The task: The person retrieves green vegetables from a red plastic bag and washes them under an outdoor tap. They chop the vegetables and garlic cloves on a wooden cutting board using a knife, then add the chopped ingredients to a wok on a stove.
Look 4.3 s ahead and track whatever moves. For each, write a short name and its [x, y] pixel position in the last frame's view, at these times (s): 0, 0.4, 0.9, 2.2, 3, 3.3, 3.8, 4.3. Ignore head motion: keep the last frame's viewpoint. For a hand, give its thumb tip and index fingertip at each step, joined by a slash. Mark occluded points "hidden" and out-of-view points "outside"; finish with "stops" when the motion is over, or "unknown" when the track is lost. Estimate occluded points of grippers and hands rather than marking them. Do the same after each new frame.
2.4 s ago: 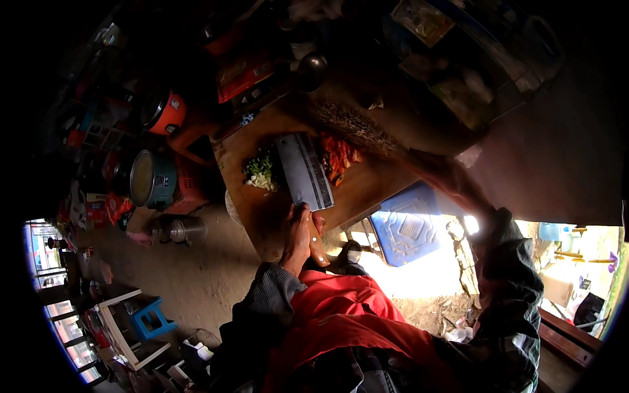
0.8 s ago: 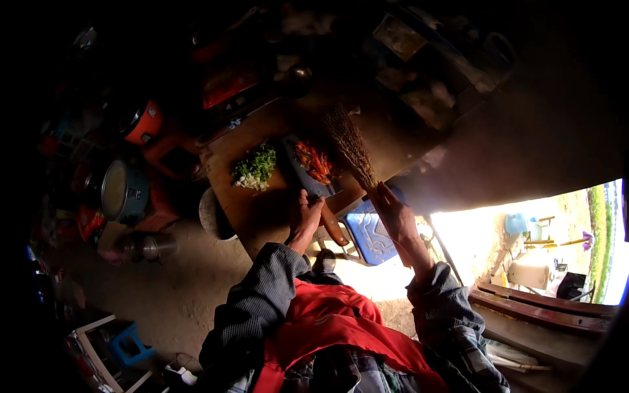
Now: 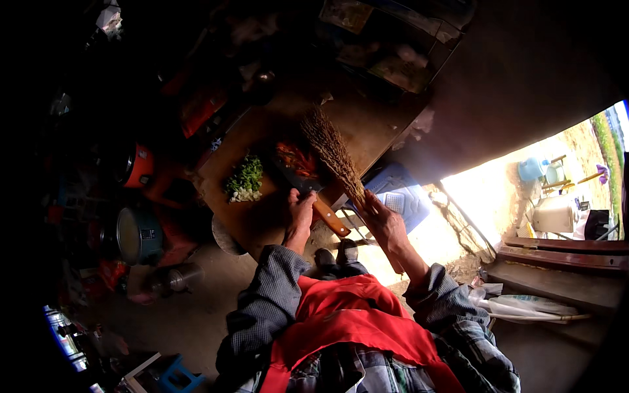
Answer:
cleaver with wooden handle: [306, 184] [307, 182] [300, 174] [415, 237] [544, 198] [549, 161] [530, 104] [503, 52]
straw hand brush: [349, 182] [335, 177] [347, 171] [472, 278] [551, 240] [562, 203] [553, 144] [529, 77]
pile of sliced red peppers: [297, 159] [293, 160] [297, 156] [407, 206] [539, 185] [542, 150] [521, 96] [491, 46]
left hand: [313, 191]/[308, 191] [315, 194]/[310, 189] [299, 195]/[297, 189] [403, 264]/[399, 253] [540, 205]/[539, 201] [546, 165]/[545, 164] [530, 110]/[528, 108] [506, 58]/[502, 56]
right hand: [369, 216]/[363, 200] [360, 223]/[353, 203] [368, 210]/[370, 190] [482, 320]/[480, 299] [548, 259]/[548, 251] [561, 217]/[558, 212] [556, 160]/[554, 155] [534, 88]/[530, 84]

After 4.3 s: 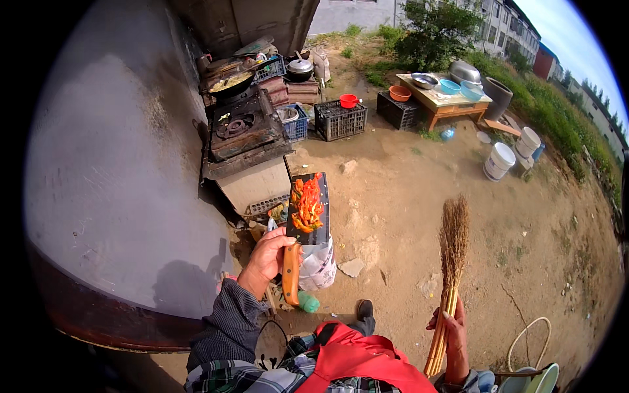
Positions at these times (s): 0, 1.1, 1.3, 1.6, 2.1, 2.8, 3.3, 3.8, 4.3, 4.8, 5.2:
cleaver with wooden handle: [308, 224] [268, 88] [248, 80] [227, 81] [240, 84] [236, 62] [245, 71] [235, 85] [280, 109] [284, 83] [376, 112]
straw hand brush: [451, 280] [366, 94] [338, 78] [310, 70] [264, 69] [268, 52] [269, 58] [274, 56] [276, 45] [264, 55] [298, 83]
pile of sliced red peppers: [307, 204] [253, 91] [236, 84] [226, 88] [236, 89] stops
left hand: [293, 241]/[295, 235] [263, 91]/[264, 93] [243, 82]/[244, 84] [230, 81]/[224, 85] [235, 79]/[235, 80] [243, 70]/[241, 67] [251, 78]/[249, 74] [245, 91]/[243, 96] [281, 116]/[288, 118] [291, 85]/[295, 86] [375, 112]/[375, 110]
right hand: [444, 316]/[451, 296] [381, 105]/[374, 101] [352, 85]/[346, 83] [326, 74]/[320, 72] [275, 72]/[265, 70] [282, 58]/[273, 53] [281, 60]/[271, 58] [291, 61]/[279, 56] [300, 55]/[289, 53] [294, 64]/[278, 57] [315, 80]/[300, 86]

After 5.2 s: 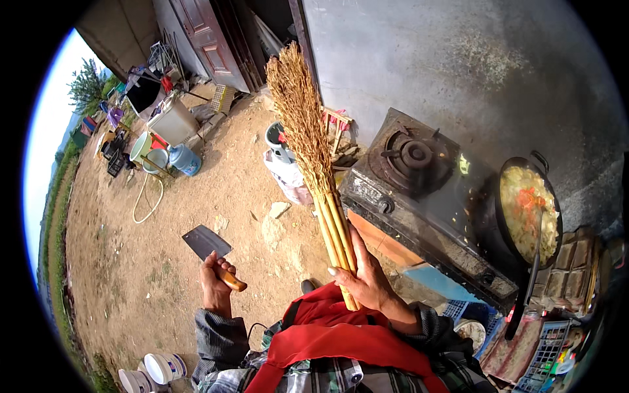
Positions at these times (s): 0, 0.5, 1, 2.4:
cleaver with wooden handle: [209, 248] [161, 241] [159, 190] [281, 26]
straw hand brush: [316, 172] [243, 154] [223, 127] [312, 16]
left hand: [213, 253]/[215, 260] [172, 251]/[174, 252] [162, 197]/[163, 200] [273, 30]/[273, 33]
right hand: [333, 271]/[351, 224] [238, 195]/[251, 177] [216, 145]/[226, 137] [293, 29]/[305, 26]

